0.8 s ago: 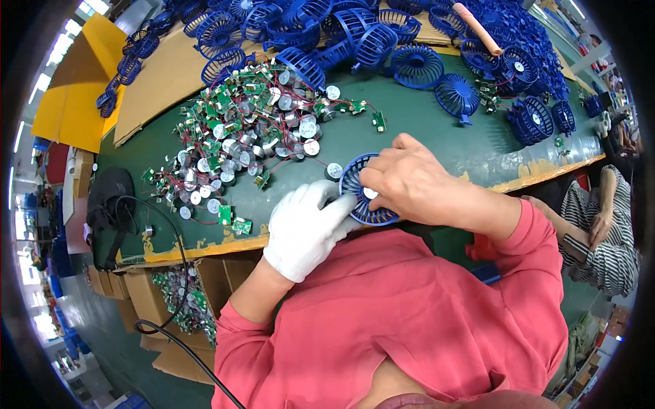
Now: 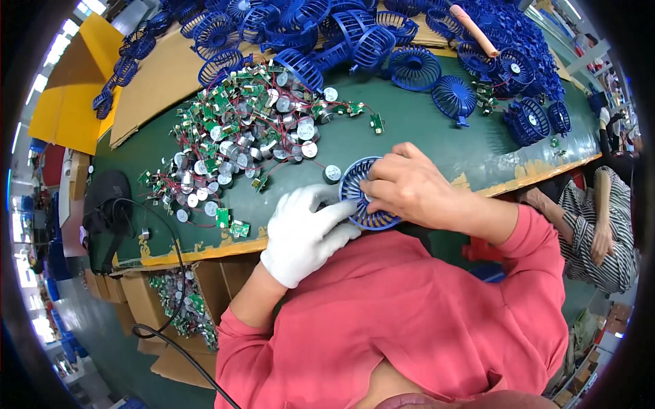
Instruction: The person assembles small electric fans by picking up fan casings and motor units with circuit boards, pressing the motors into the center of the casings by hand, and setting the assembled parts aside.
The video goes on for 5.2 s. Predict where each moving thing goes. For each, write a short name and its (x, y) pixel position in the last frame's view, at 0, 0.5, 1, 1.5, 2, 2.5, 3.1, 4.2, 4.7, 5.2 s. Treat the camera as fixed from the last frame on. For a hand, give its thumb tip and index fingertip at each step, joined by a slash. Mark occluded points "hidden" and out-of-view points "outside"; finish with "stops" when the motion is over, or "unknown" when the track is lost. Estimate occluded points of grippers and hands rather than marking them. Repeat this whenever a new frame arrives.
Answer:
blue round fan casing: (454, 97) (454, 97) (443, 90) (431, 116) (433, 126) (427, 147) (379, 180) stops
silver motor with wired circuit board: (332, 174) (332, 174) (335, 173) (338, 168) (180, 152) (117, 212) (302, 219) (377, 181) stops
blue round fan casing: (414, 69) (414, 69) (414, 69) (394, 84) (393, 91) stops
left hand: (346, 230)/(349, 206) (312, 187)/(316, 175) (325, 176)/(331, 161) (329, 180)/(336, 161) (182, 159)/(189, 125) (129, 243)/(128, 185) (290, 218)/(284, 178) (348, 214)/(351, 190) stops
right hand: (376, 210)/(369, 192) (452, 109)/(460, 77) (438, 104)/(448, 66) (444, 119)/(435, 94) (447, 157)/(452, 129) (433, 187)/(440, 176) (374, 233)/(374, 207) (381, 196)/(372, 173) (381, 199)/(379, 179) (383, 205)/(389, 185)

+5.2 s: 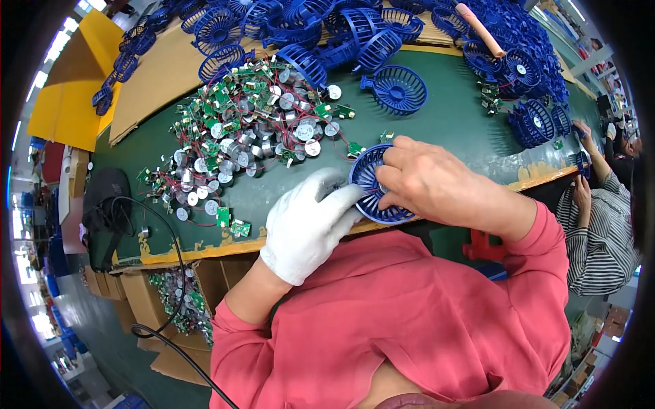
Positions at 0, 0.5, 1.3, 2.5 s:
blue round fan casing: hidden (377, 195) (478, 178) hidden
blue round fan casing: (381, 184) (387, 181) (495, 172) (538, 118)
silver motor with wired circuit board: (383, 184) (387, 182) (495, 172) (539, 116)
left hand: (352, 215)/(358, 193) (341, 215)/(331, 171) (360, 219)/(358, 175) (368, 204)/(374, 183)
right hand: (387, 205)/(394, 185) (392, 222)/(392, 151) (473, 203)/(505, 152) (497, 108)/(497, 95)

